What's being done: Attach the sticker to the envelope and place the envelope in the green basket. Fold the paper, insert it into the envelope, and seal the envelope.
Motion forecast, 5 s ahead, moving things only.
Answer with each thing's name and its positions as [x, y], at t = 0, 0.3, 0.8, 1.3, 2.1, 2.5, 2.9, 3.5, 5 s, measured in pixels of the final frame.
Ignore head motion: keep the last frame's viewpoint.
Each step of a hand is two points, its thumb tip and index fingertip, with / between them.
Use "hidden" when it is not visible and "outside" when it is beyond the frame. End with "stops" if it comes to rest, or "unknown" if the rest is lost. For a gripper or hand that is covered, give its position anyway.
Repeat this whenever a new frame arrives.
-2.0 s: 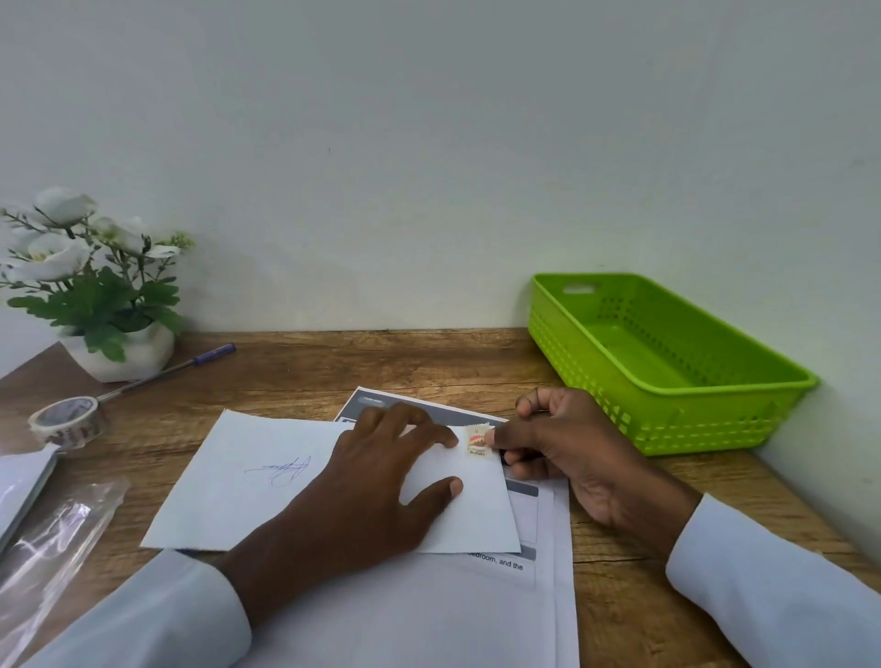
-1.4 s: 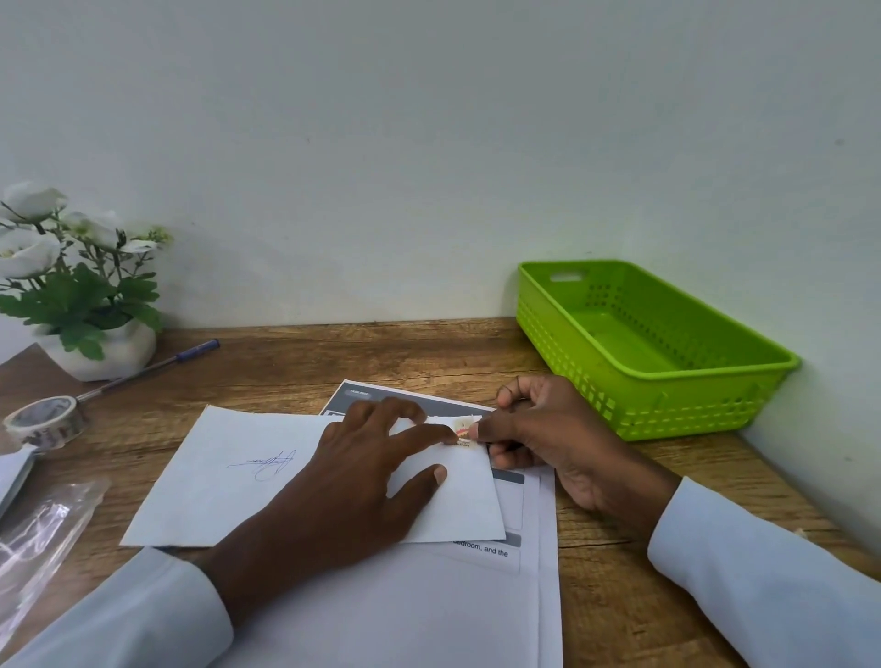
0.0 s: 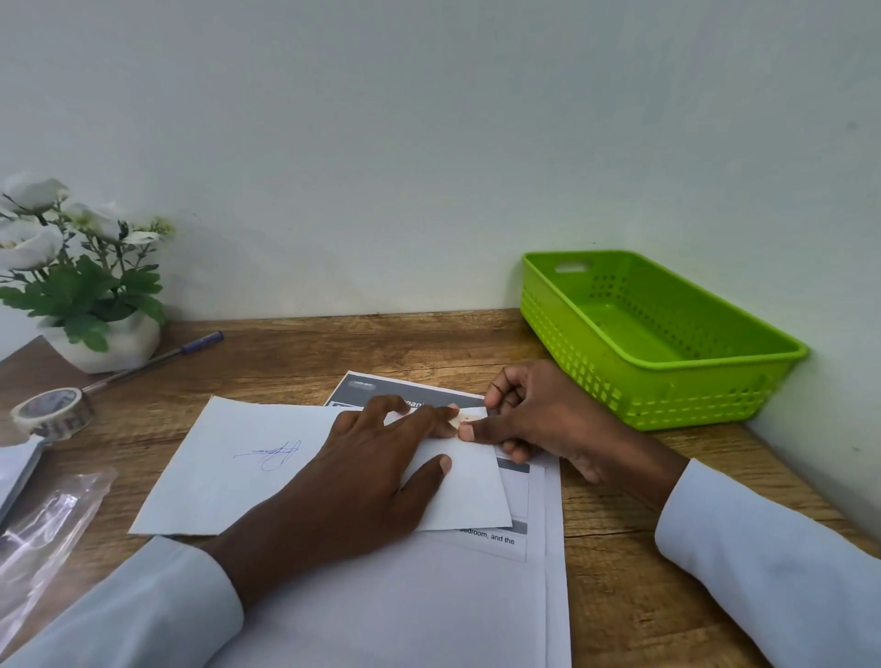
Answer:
small stamp-like sticker: [464, 419] [465, 425] [440, 408] [380, 99] [595, 113] [571, 243] [577, 270] hidden [548, 277]
white envelope with handwriting: [325, 466] [324, 467] [326, 476] [293, 317] [656, 232] [634, 305] [627, 320] [615, 316] [615, 316]
printed Organize Clothes sheet: [402, 562] [402, 562] [402, 562] [402, 562] [402, 562] [402, 562] [402, 562] [402, 562] [324, 494]
left hand: [447, 456]/[461, 411] [448, 459]/[448, 419] [385, 423]/[368, 422] [296, 188]/[305, 203] [591, 200]/[576, 211] [570, 289]/[543, 267] [565, 294]/[550, 273] [494, 277]/[475, 284] [261, 428]/[233, 441]
right hand: [456, 434]/[484, 405] [450, 410]/[482, 400] [461, 370]/[487, 390] [403, 325]/[384, 316] [689, 185]/[686, 190] [669, 273]/[667, 263] [669, 293]/[659, 288] [555, 280]/[555, 266] [450, 410]/[463, 362]

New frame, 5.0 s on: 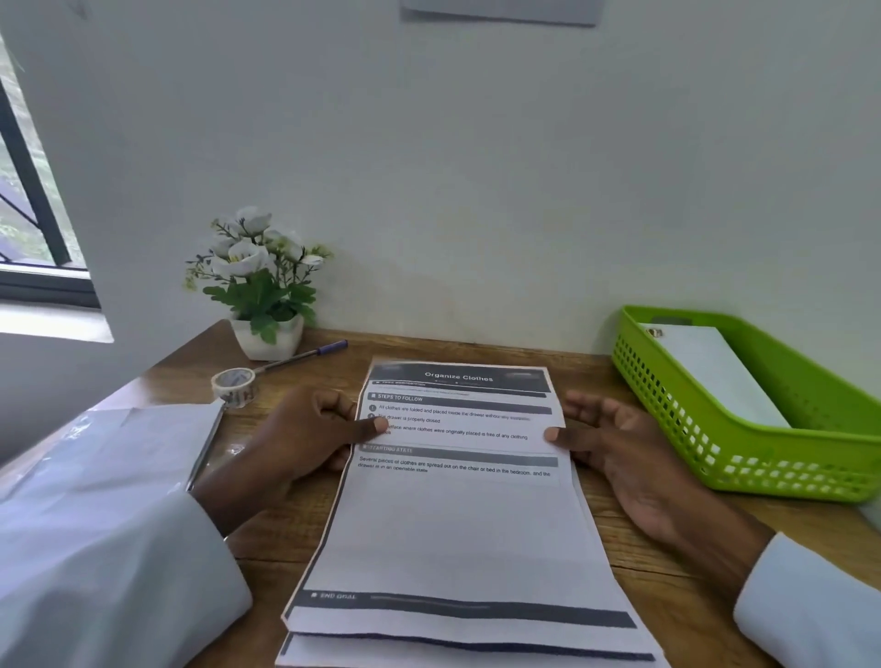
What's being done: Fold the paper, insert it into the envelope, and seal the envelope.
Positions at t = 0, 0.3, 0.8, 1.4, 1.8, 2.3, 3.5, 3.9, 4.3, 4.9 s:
printed Organize Clothes sheet: [461, 482] [467, 481] [498, 454] [486, 450] [480, 482] [483, 493] [475, 440] [485, 411] [491, 444] [474, 459]
left hand: [389, 424]/[363, 432] [389, 413]/[373, 429] [402, 410]/[405, 377] [382, 414]/[404, 397] [410, 430]/[419, 410] [438, 430]/[442, 407] [392, 374]/[394, 360] [411, 408]/[423, 387] [398, 391]/[415, 413] [448, 431]/[447, 407]
right hand: [548, 438]/[560, 397] [548, 439]/[544, 402] [562, 416]/[552, 395] [560, 422]/[547, 396] [556, 431]/[550, 428] [500, 428]/[501, 407] [540, 429]/[528, 411] [555, 419]/[538, 392] [569, 425]/[554, 416] [499, 424]/[500, 419]

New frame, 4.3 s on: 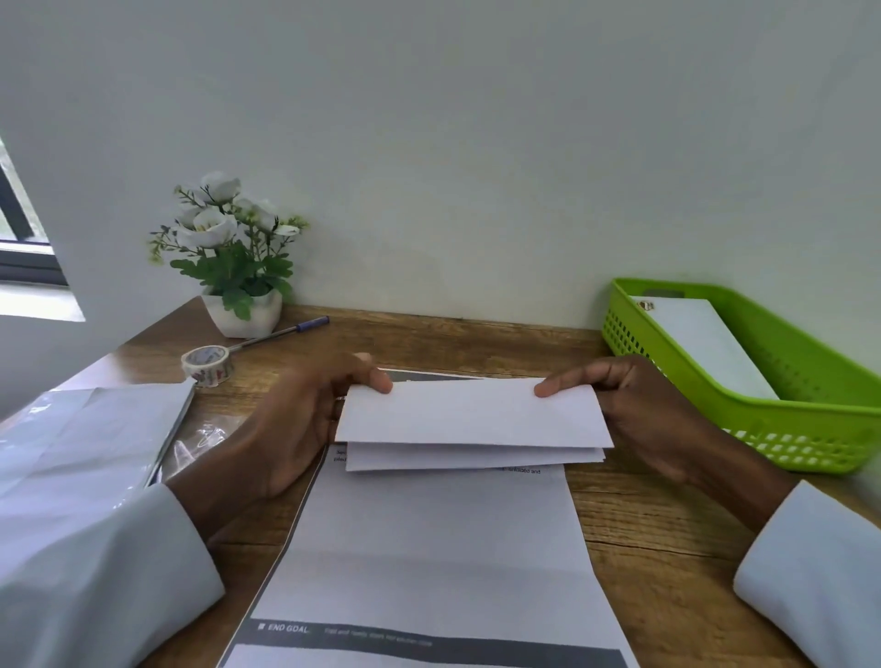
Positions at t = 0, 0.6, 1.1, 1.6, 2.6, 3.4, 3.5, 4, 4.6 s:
printed Organize Clothes sheet: [472, 420] [453, 436] [458, 433] [478, 396] [469, 438] [490, 434] stops
plain white envelope: hidden hidden hidden hidden hidden [28, 578] [28, 578] [18, 566] outside
left hand: [375, 367]/[393, 389] [426, 408]/[426, 383] [445, 411]/[451, 400] [395, 366]/[392, 359] [413, 404]/[411, 393] [62, 435]/[30, 429] [56, 450]/[11, 426] [46, 465]/[4, 419] outside
right hand: [555, 401]/[539, 391] [480, 399]/[483, 394] [476, 404]/[474, 408] [553, 367]/[552, 373] [504, 399]/[513, 383] [100, 434]/[138, 407] [92, 444]/[131, 409] [109, 460]/[138, 393] [111, 383]/[168, 341]

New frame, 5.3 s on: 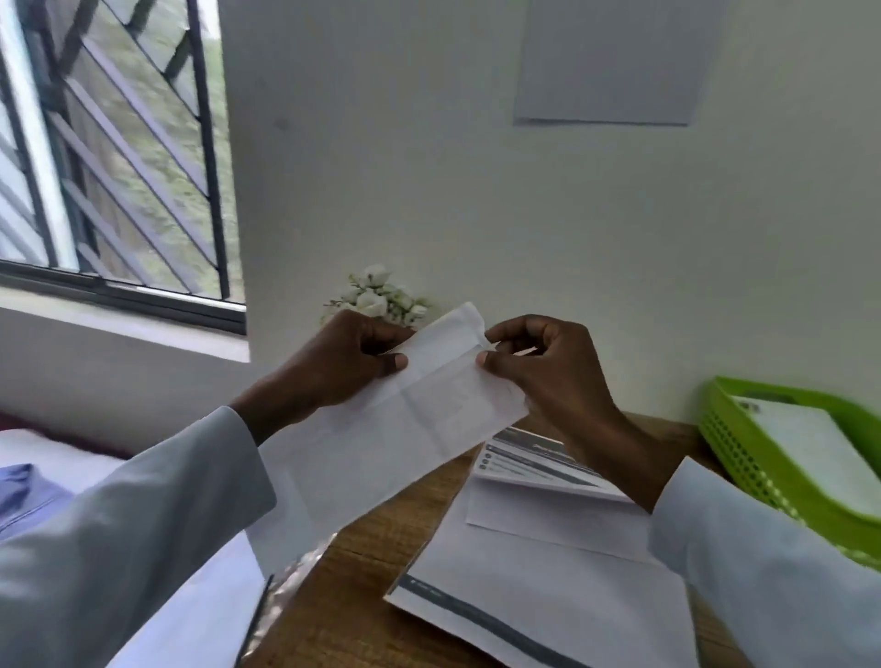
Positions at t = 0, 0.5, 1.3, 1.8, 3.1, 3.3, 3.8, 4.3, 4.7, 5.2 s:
printed Organize Clothes sheet: [557, 503] [557, 503] [557, 503] [557, 503] [564, 495] [561, 497] [611, 487] [641, 417] [633, 436] [667, 505]
plain white envelope: [385, 434] [512, 427] [540, 417] [539, 426] [480, 412] [479, 415] [469, 411] [450, 391] [451, 393] [499, 433]
left hand: [404, 359]/[423, 341] [536, 370]/[550, 379] [587, 493]/[587, 349] [559, 508]/[559, 364] [490, 483]/[493, 377] [489, 484]/[494, 380] [481, 481]/[486, 374] [468, 460]/[455, 349] [470, 457]/[456, 350] [511, 497]/[534, 395]
right hand: [479, 356]/[482, 340] [601, 405]/[631, 414] [619, 409]/[596, 406] [630, 426]/[592, 404] [577, 510]/[583, 481] [575, 513]/[575, 465] [606, 466]/[604, 454] [658, 408]/[650, 392] [642, 428]/[627, 405] [619, 456]/[596, 424]

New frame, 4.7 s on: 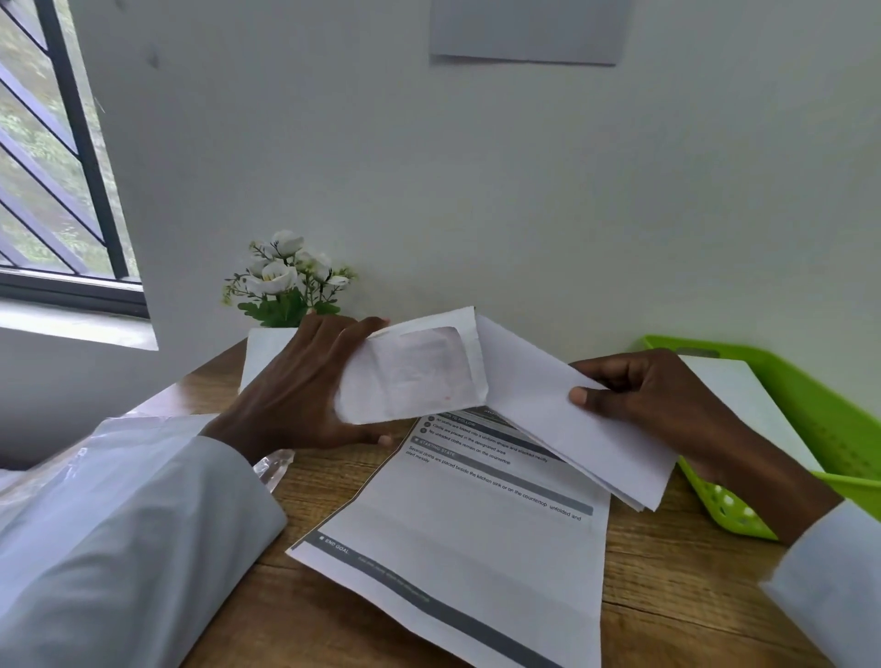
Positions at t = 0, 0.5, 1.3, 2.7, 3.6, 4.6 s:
printed Organize Clothes sheet: [562, 406] [594, 478] hidden hidden hidden hidden
plain white envelope: [369, 372] [423, 412] [438, 413] [459, 350] [506, 364] [504, 360]
left hand: [394, 441]/[376, 323] [439, 480]/[462, 368] [456, 480]/[477, 372] [492, 411]/[450, 298] [463, 346]/[449, 338] [451, 339]/[452, 317]
right hand: [572, 396]/[556, 373] [549, 428]/[524, 396] [568, 432]/[536, 418] [533, 398]/[522, 355] [552, 356]/[548, 334] [564, 341]/[577, 319]

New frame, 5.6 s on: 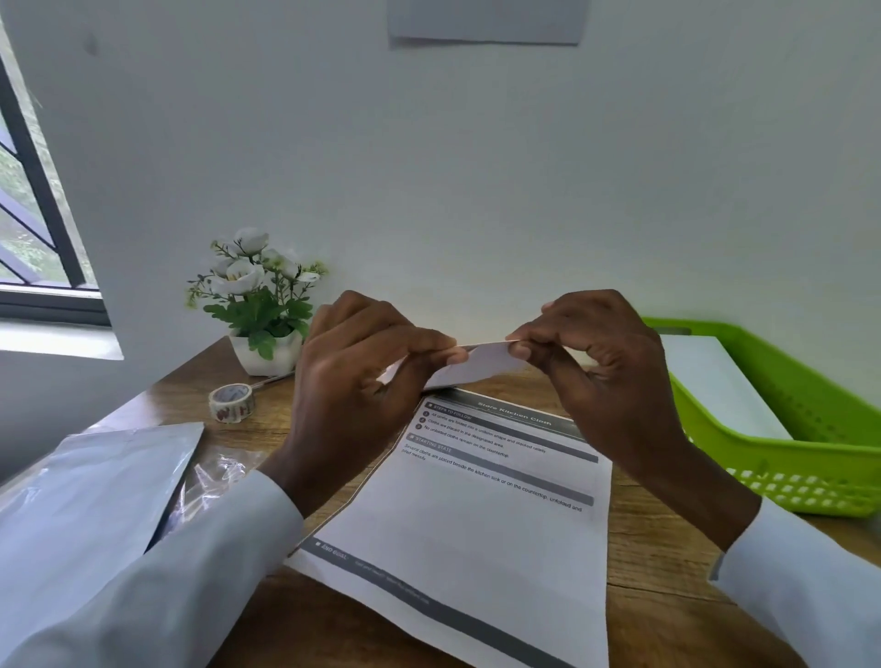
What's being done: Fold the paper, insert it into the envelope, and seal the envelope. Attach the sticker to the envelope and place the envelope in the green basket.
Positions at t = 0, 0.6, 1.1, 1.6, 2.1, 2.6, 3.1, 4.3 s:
plain white envelope: [475, 364] [505, 340] [500, 404] [495, 402] [496, 408] [474, 429] [478, 505] [433, 479]
left hand: [447, 341]/[439, 338] [408, 312]/[420, 318] [407, 374]/[399, 367] [400, 410]/[394, 402] [405, 453]/[408, 447] [359, 402]/[366, 407] [359, 456]/[358, 453] [250, 373]/[246, 371]
right hand: [519, 341]/[514, 337] [420, 246]/[417, 247] [393, 351]/[398, 349] [385, 341]/[392, 337] [378, 358]/[386, 356] [531, 400]/[530, 393] [578, 490]/[570, 472] [293, 395]/[291, 386]

